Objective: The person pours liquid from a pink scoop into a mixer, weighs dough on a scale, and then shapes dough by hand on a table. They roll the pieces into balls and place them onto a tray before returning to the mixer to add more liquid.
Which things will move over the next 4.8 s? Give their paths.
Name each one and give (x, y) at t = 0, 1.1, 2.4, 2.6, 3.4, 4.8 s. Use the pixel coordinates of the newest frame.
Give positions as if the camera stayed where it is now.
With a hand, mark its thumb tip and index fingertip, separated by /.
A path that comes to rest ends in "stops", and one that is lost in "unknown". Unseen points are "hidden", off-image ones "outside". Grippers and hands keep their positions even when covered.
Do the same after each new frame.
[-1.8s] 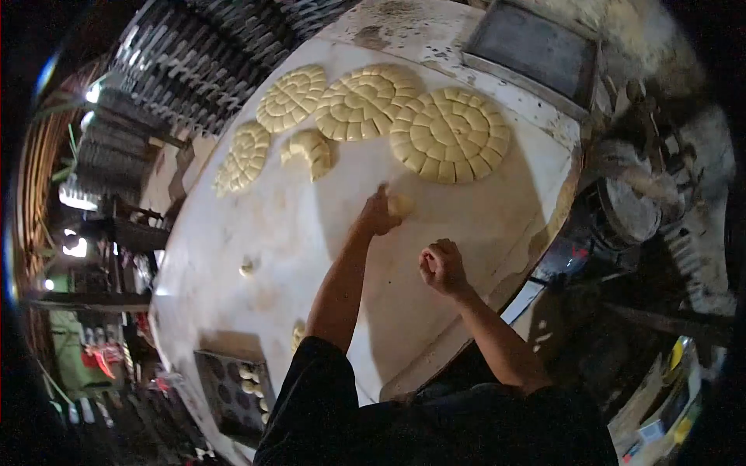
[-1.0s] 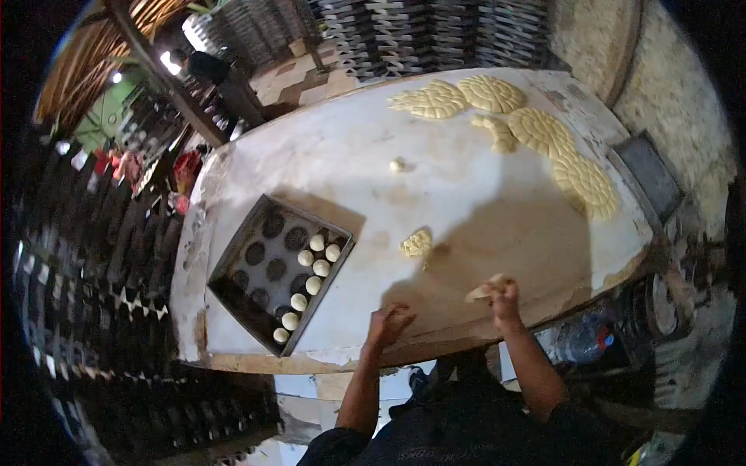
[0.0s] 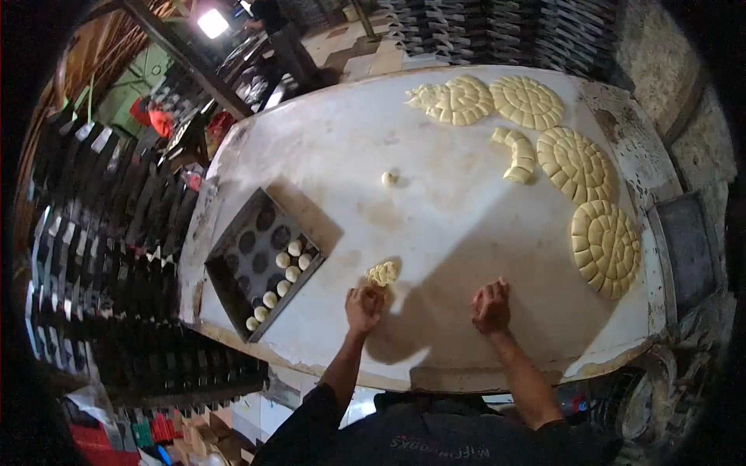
small dough ball: (368, 302) (261, 285) hidden hidden (261, 287) (261, 287)
small dough ball: (487, 305) (286, 277) hidden hidden (274, 278) (274, 278)
small dough ball: hidden hidden (523, 191) (498, 252) (339, 343) (363, 322)
small dough ball: hidden hidden hidden hidden (495, 353) (469, 299)
left hand: (376, 304)/(371, 296) (258, 288)/(252, 277) (532, 182)/(525, 189) (505, 248)/(499, 255) (342, 344)/(340, 325) (362, 323)/(364, 312)
right hand: (479, 304)/(484, 298) (256, 286)/(255, 272) (577, 306)/(580, 306) (571, 304)/(575, 304) (485, 345)/(497, 339) (457, 294)/(461, 293)

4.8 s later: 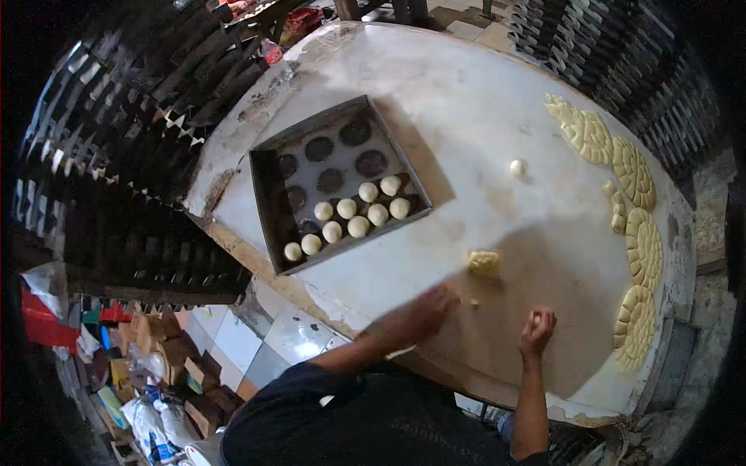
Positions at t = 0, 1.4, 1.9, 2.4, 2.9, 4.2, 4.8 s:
small dough ball: (441, 303) hidden hidden (284, 232) stops
small dough ball: (537, 320) hidden hidden (302, 224) stops
small dough ball: hidden hidden (595, 228) (521, 333) (400, 301) (453, 254) (277, 208)
small dough ball: hidden hidden hidden (522, 349) (529, 380) (538, 305) (358, 213)
left hand: (443, 305)/(448, 293) (610, 224)/(598, 215) (602, 230)/(594, 233) (518, 348)/(527, 323) (417, 320)/(420, 299) (458, 261)/(457, 249) (280, 211)/(279, 199)
right hand: (537, 314)/(540, 313) (584, 374)/(585, 377) (588, 375)/(588, 378) (516, 370)/(528, 355) (524, 380)/(539, 376) (540, 297)/(541, 300) (328, 216)/(331, 195)

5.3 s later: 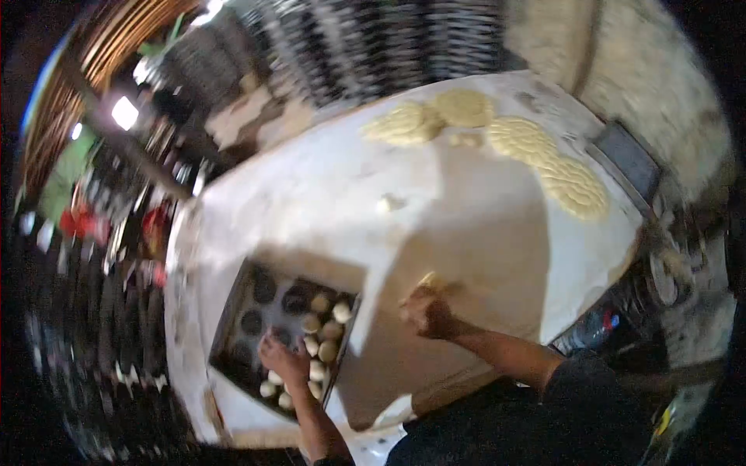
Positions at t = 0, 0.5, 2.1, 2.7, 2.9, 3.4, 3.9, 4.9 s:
small dough ball: hidden hidden (413, 375) (443, 374) (413, 322) (406, 317) (274, 352) (280, 352)
small dough ball: hidden hidden (544, 287) (542, 310) (528, 263) (527, 244) (460, 285) (292, 335)
left hand: (295, 340)/(269, 328) (458, 176)/(447, 151) (427, 372)/(422, 365) (448, 363)/(445, 350) (421, 317)/(413, 312) (418, 314)/(411, 310) (289, 357)/(273, 346) (435, 214)/(426, 209)
right hand: (406, 310)/(402, 313) (592, 246)/(592, 248) (549, 285)/(550, 278) (543, 303)/(542, 299) (529, 258)/(531, 252) (519, 238)/(524, 235) (451, 281)/(450, 278) (462, 197)/(460, 196)

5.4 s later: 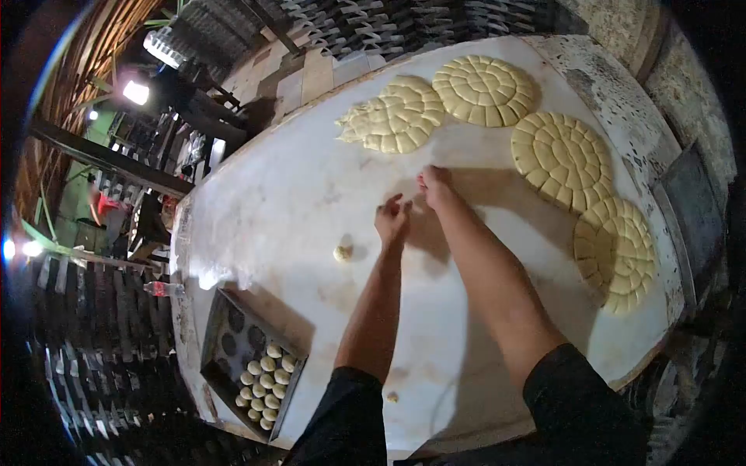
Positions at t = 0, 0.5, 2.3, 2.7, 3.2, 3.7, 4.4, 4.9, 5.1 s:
small dough ball: hidden (382, 140) (345, 444) (382, 410) (391, 427) (371, 429) (320, 396) (255, 385) (248, 350)
small dough ball: hidden (404, 141) (514, 391) (473, 380) (490, 389) (494, 373) (510, 307) (454, 354) (269, 348)
left hand: (406, 202)/(399, 196) (387, 138)/(392, 142) (342, 439)/(336, 434) (389, 400)/(376, 393) (400, 419)/(399, 415) (374, 421)/(370, 413) (327, 392)/(324, 387) (265, 391)/(258, 380) (254, 352)/(244, 340)
right hand: (422, 168)/(418, 170) (401, 139)/(404, 140) (517, 392)/(521, 379) (463, 387)/(470, 377) (480, 393)/(484, 383) (481, 379)/(484, 369) (496, 318)/(503, 315) (434, 357)/(433, 354) (244, 365)/(242, 354)

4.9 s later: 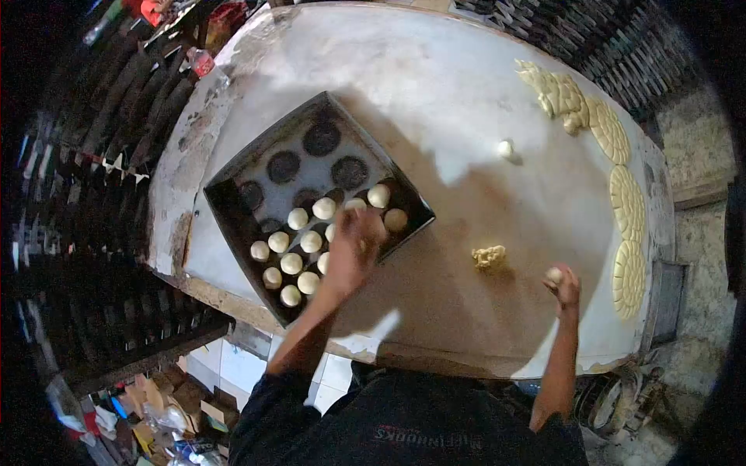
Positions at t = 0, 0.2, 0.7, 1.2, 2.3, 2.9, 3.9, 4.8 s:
small dough ball: (364, 227) (340, 181) (336, 188) stops
small dough ball: (554, 277) (427, 186) (366, 170) stops
small dough ball: hidden hidden hidden hidden hidden (547, 101) (447, 320) (484, 300)
small dough ball: hidden hidden hidden (543, 107) (559, 341) (545, 305) (536, 314) (524, 299)
left hand: (376, 241)/(371, 222) (343, 188)/(340, 166) (492, 163)/(488, 115) (544, 122)/(530, 87) (532, 110)/(526, 98) (550, 92)/(550, 98) (446, 324)/(438, 314) (491, 298)/(487, 292)
right hand: (560, 268)/(553, 267) (417, 187)/(421, 171) (532, 219)/(533, 220) (612, 276)/(610, 278) (589, 317)/(587, 316) (587, 287)/(584, 283) (556, 336)/(554, 335) (559, 298)/(561, 295)

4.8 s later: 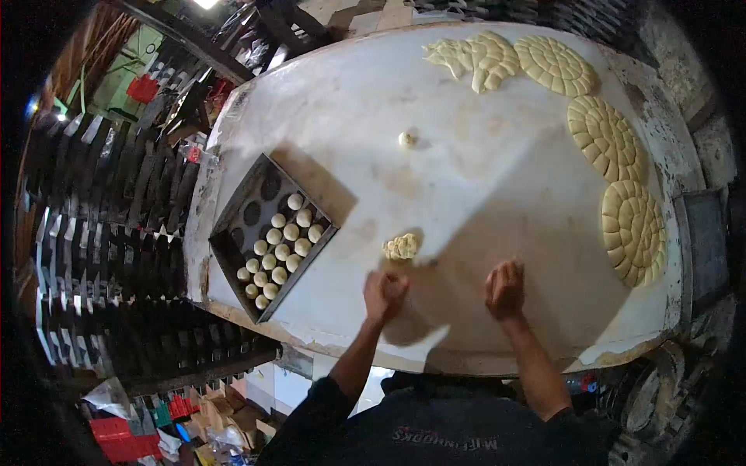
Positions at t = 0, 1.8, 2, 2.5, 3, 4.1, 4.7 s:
small dough ball: (390, 289) (320, 303) (346, 279) (349, 267) (225, 257) hidden hidden
small dough ball: (500, 285) (503, 301) (483, 278) (508, 258) (394, 256) hidden hidden
left hand: (399, 287)/(392, 280) (337, 300)/(333, 281) (361, 275)/(350, 266) (355, 268)/(352, 263) (227, 260)/(225, 255) (493, 165)/(486, 146) (500, 82)/(489, 85)
right hand: (499, 277)/(504, 274) (476, 308)/(485, 300) (453, 285)/(461, 276) (470, 255)/(477, 255) (296, 263)/(305, 252) (519, 111)/(519, 112) (504, 65)/(501, 67)

